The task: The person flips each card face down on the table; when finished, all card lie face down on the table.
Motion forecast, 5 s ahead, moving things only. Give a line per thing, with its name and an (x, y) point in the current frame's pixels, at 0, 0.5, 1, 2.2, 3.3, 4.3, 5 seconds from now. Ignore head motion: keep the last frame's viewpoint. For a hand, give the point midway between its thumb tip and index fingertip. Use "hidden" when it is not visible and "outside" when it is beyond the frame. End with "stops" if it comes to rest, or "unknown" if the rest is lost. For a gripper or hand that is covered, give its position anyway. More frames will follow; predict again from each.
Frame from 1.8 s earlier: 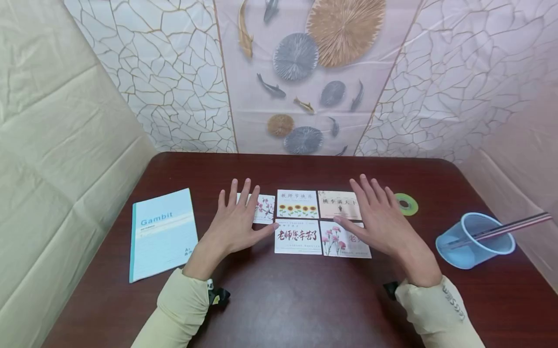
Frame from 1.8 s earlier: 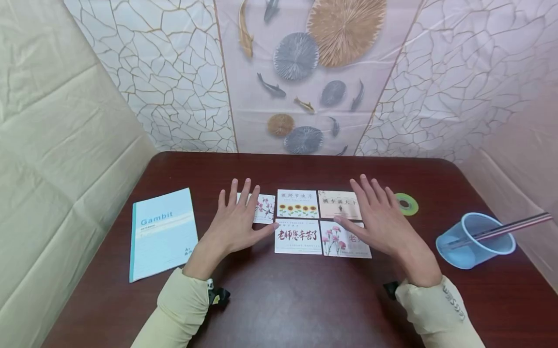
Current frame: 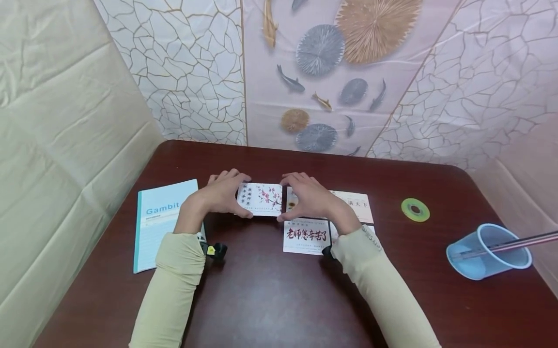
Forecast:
plum blossom card: (260, 199) (259, 202) (269, 191) (260, 210) (270, 212) stops
sunflower card: (295, 201) (295, 201) (295, 201) (295, 201) (310, 200) (307, 194) (312, 177)
left hand: (259, 197) (276, 203) (276, 181) (247, 204) (302, 190) (310, 190) (327, 173)
right hand: (285, 201) (278, 203) (279, 201) (287, 205) (330, 201) (328, 196) (326, 185)

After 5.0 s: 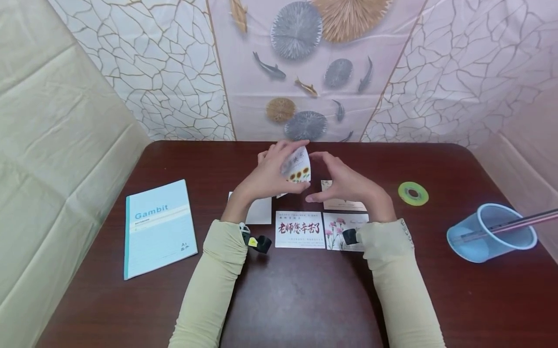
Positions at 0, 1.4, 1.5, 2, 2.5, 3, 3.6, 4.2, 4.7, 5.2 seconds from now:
sunflower card: (296, 170) (300, 193) stops
peach calligraphy card: (344, 198) (344, 198) (344, 198) (344, 198) (344, 198) (348, 193) (349, 192) (342, 184) (341, 176) (347, 170)
left hand: (313, 164) (291, 191) (291, 191) (292, 189) (311, 182) (344, 188) (349, 191) (345, 184) (349, 176) (351, 161)
right hand: (314, 177) (320, 192) (320, 192) (325, 188) (358, 192) (361, 193) (362, 190) (356, 185) (354, 177) (350, 179)

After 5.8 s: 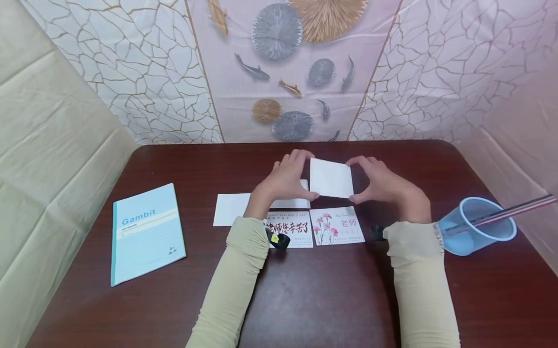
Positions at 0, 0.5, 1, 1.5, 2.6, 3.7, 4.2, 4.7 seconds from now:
peach calligraphy card: (331, 179) (332, 190) stops
pink carnation card: (337, 225) (337, 225) (337, 225) (337, 225) (342, 228) (334, 206) (337, 195) (341, 208)
left hand: (322, 174) (322, 187) (320, 187) (327, 195) (348, 223) (347, 208) (348, 192) (331, 203)
right hand: (352, 181) (353, 188) (351, 189) (348, 196) (357, 224) (349, 206) (350, 202) (358, 209)

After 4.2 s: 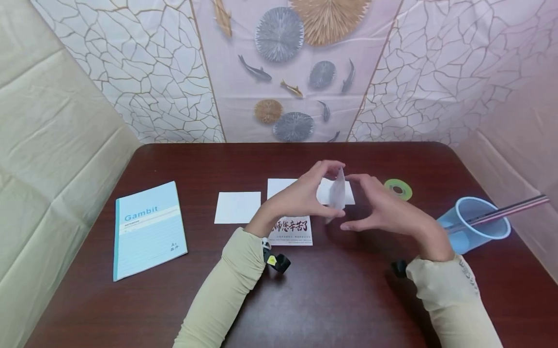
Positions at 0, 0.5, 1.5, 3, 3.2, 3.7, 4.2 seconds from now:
pink carnation card: (337, 193) (340, 207) (341, 222) stops
white card with bold red lettering: (289, 227) (289, 227) (289, 227) (287, 228) (287, 229) (287, 218) (286, 198)
left hand: (348, 191) (331, 202) (330, 220) (287, 229) (289, 230) (286, 219) (302, 201)
right hand: (349, 201) (357, 208) (356, 220) (307, 226) (307, 227) (307, 220) (303, 205)

